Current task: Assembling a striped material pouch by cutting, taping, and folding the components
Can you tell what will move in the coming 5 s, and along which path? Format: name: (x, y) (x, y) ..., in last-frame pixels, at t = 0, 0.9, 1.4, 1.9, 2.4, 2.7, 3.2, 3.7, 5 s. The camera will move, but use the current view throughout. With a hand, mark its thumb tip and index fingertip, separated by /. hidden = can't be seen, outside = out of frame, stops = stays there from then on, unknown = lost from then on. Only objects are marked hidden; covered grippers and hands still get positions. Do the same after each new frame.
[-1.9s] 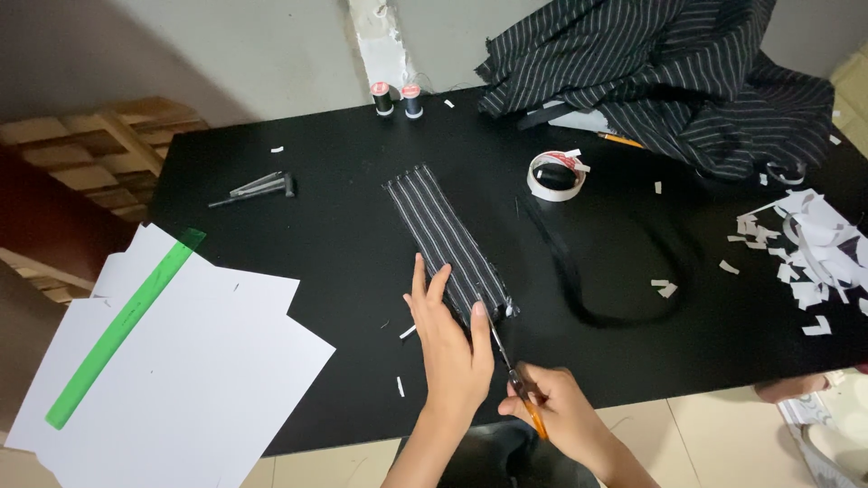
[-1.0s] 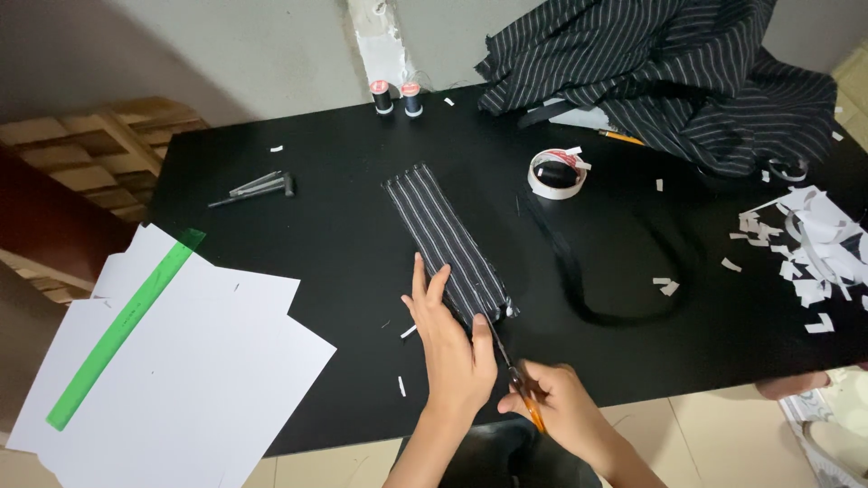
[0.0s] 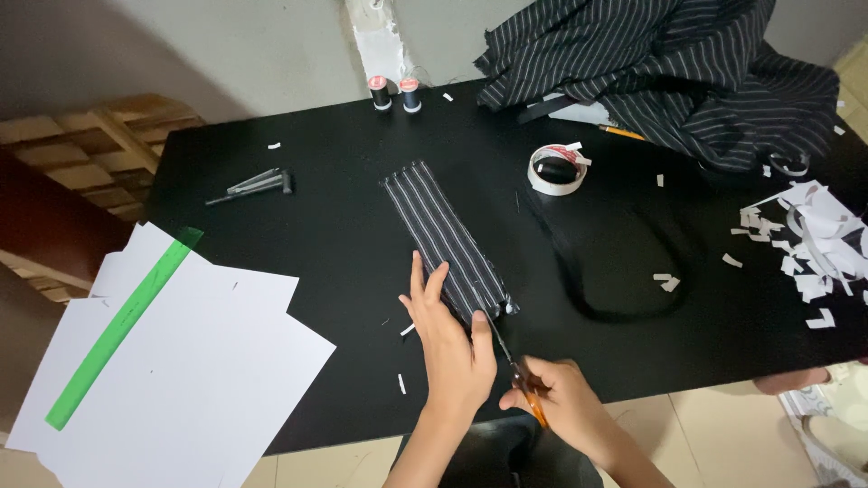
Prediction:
orange-handled scissors: (515, 369) (513, 368) (513, 368) (513, 367) (512, 363) (511, 362) (510, 360) (506, 350) (502, 343)
left hand: (474, 315)/(451, 270) (470, 309)/(449, 268) (470, 312)/(449, 269) (470, 312)/(449, 269) (483, 321)/(474, 319) (478, 316)/(474, 317) (482, 323)/(485, 316) (485, 325)/(489, 319) (488, 329)/(490, 325)
right hand: (504, 395)/(527, 398) (507, 394)/(512, 405) (503, 395)/(503, 406) (502, 396)/(498, 405) (510, 401)/(525, 409) (506, 400)/(526, 413) (501, 396)/(517, 403) (492, 384)/(513, 393) (493, 376)/(517, 390)

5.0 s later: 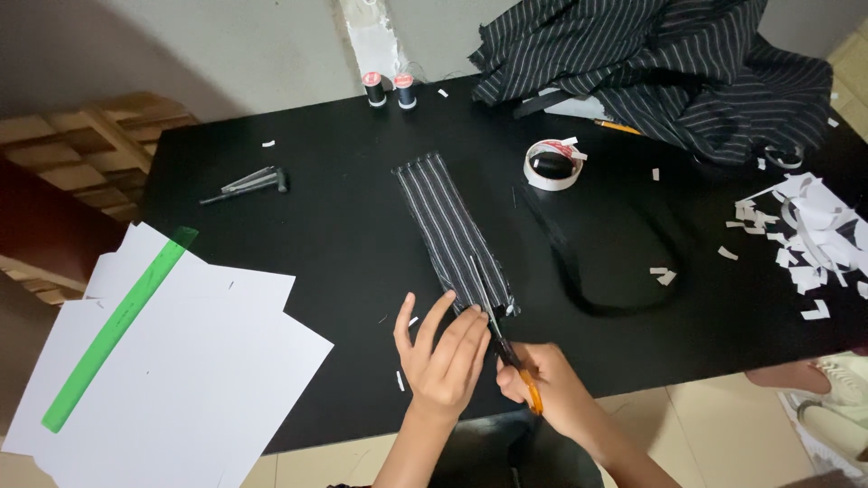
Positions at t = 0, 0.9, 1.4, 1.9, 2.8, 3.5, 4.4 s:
black striped fabric pouch: (453, 239) (454, 238) (454, 228) (435, 226) (406, 208) (450, 234) (447, 236)
orange-handled scissors: (499, 338) (496, 331) (494, 361) (537, 342) (489, 188) (495, 227) (478, 232)
left hand: (485, 323)/(487, 319) (484, 325)/(487, 319) (464, 316)/(463, 314) (393, 290)/(387, 288) (429, 275)/(420, 306) (439, 296)/(427, 321) (428, 297)/(408, 338)
right hand: (490, 371)/(514, 384) (496, 366)/(501, 381) (498, 390)/(509, 416) (576, 369)/(566, 416) (456, 240)/(470, 244) (465, 266)/(460, 243) (455, 273)/(448, 243)

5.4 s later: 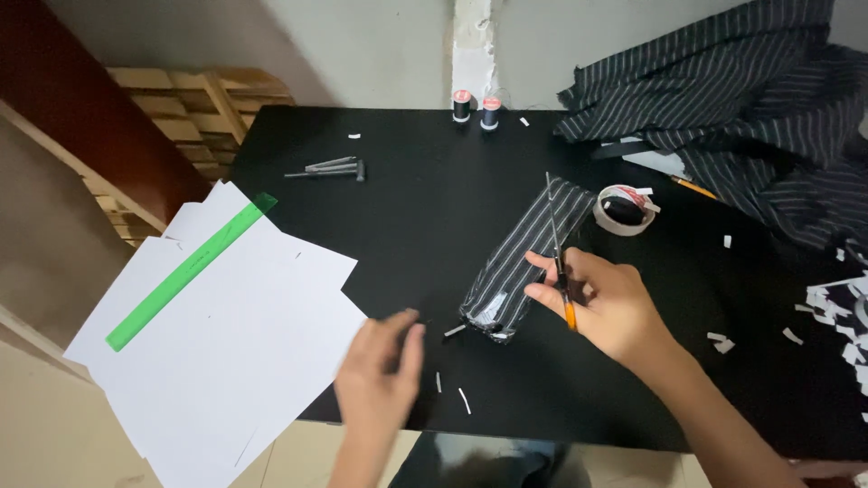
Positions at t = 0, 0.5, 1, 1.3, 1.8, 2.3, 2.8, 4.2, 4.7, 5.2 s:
orange-handled scissors: (560, 263) (563, 264) (561, 261) (576, 257) (588, 360) (564, 345) (564, 342) (613, 335) (712, 310) (724, 328)
left hand: (418, 329)/(413, 320) (488, 311)/(495, 300) (494, 308)/(498, 308) (491, 306)/(493, 306) (484, 306)/(488, 307) (482, 308)/(487, 309) (486, 311)/(491, 312) (438, 301)/(414, 258) (481, 316)/(470, 253) (465, 329)/(468, 307)
right hand: (531, 296)/(555, 290) (534, 297)/(566, 298) (534, 296)/(561, 297) (542, 302)/(561, 294) (614, 403)/(634, 426) (608, 346)/(602, 396) (609, 345)/(610, 395) (685, 337)/(639, 411) (687, 340)/(699, 351) (730, 361)/(763, 344)

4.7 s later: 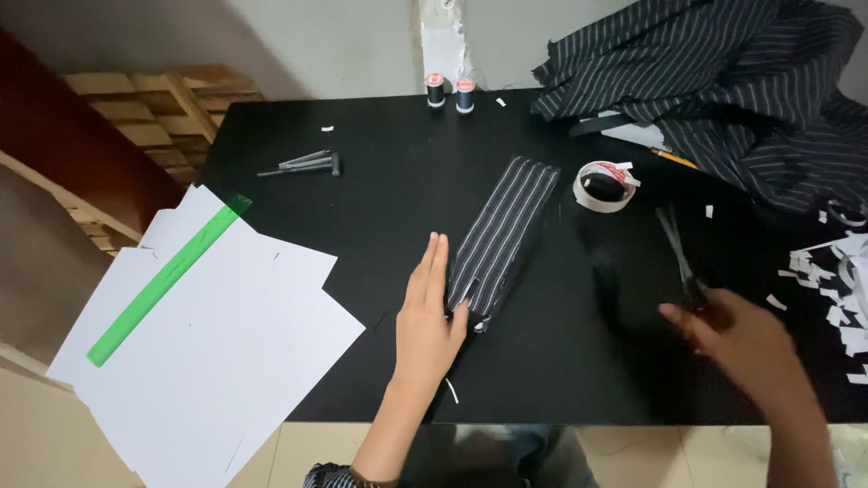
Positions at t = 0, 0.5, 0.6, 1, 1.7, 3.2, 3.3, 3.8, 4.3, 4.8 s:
orange-handled scissors: (689, 281) (704, 297) (701, 295) (719, 286) stops
small white tape piece: (631, 180) (631, 180) (631, 180) (631, 180) (628, 178) (672, 127) (688, 124) (635, 353) (615, 347) (605, 340)
left hand: (459, 303)/(442, 239) (440, 318)/(442, 295) (445, 310)/(448, 295) (435, 319)/(442, 299) (420, 329)/(430, 305) (417, 320)/(427, 298) (412, 328)/(418, 303) (632, 361)/(633, 351) (596, 348)/(600, 354) (585, 343)/(592, 341)
right hand: (668, 312)/(682, 322) (713, 329)/(746, 310) (711, 324)/(742, 308) (704, 272)/(705, 265) (625, 181)/(635, 185) (662, 142)/(670, 134) (684, 142)/(682, 134) (618, 350)/(626, 324) (630, 346)/(625, 331) (598, 347)/(596, 349)

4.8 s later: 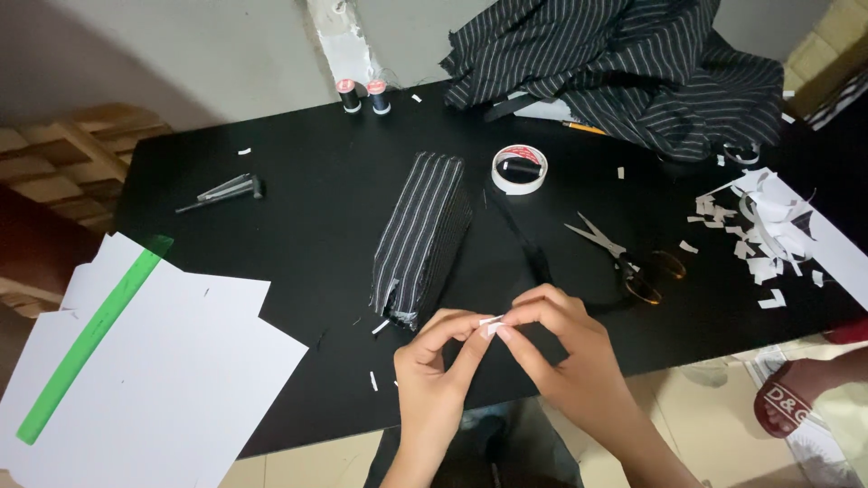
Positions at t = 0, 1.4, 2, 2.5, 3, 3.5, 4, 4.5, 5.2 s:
small white tape piece: (492, 324) (498, 340) (516, 349) (505, 338) (504, 331) (509, 337) (504, 335) hidden hidden
left hand: (490, 328)/(495, 324) (496, 341)/(490, 317) (514, 352)/(517, 346) (506, 349)/(508, 343) (498, 337)/(507, 332) (501, 337)/(515, 346) (503, 343)/(514, 344) (551, 355)/(570, 340) (525, 333)/(537, 305)
right hand: (503, 330)/(502, 331) (512, 349)/(512, 357) (517, 354)/(521, 358) (513, 354)/(514, 349) (509, 339)/(516, 328) (523, 335)/(512, 342) (508, 352)/(508, 338) (603, 320)/(604, 318) (800, 209)/(792, 192)

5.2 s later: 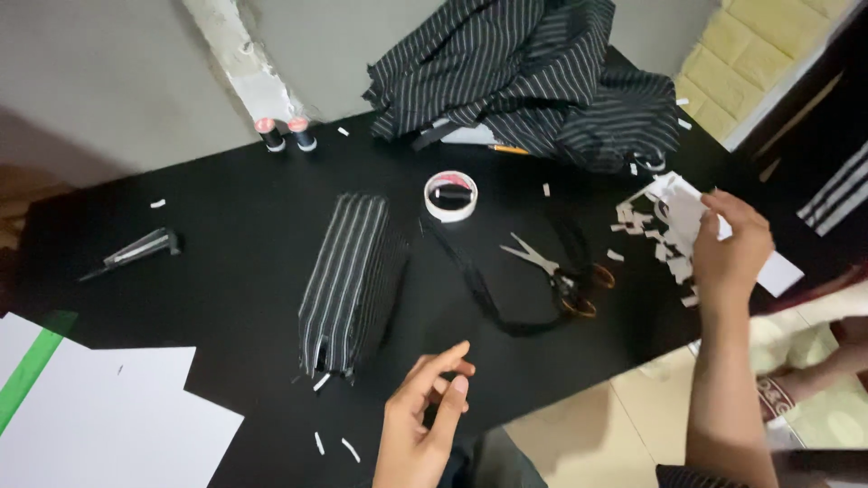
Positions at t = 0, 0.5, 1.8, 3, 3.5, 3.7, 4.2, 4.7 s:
orange-handled scissors: (555, 270) (555, 270) (555, 270) (554, 348) (477, 362) (476, 355) stops
white tape roll: (450, 197) (444, 194) (479, 293) (479, 277) (484, 286) stops
left hand: (459, 379)/(470, 345) (451, 360)/(458, 330) (462, 311)/(461, 319) (443, 291)/(446, 289) (446, 299)/(447, 295) (451, 300)/(454, 297) stops
right hand: (701, 213)/(692, 198) (454, 223)/(449, 214) (493, 315)/(487, 290) (578, 386)/(564, 397) (496, 381)/(477, 419) (485, 373)/(471, 414) (471, 378)/(492, 412) (473, 381)/(503, 411)

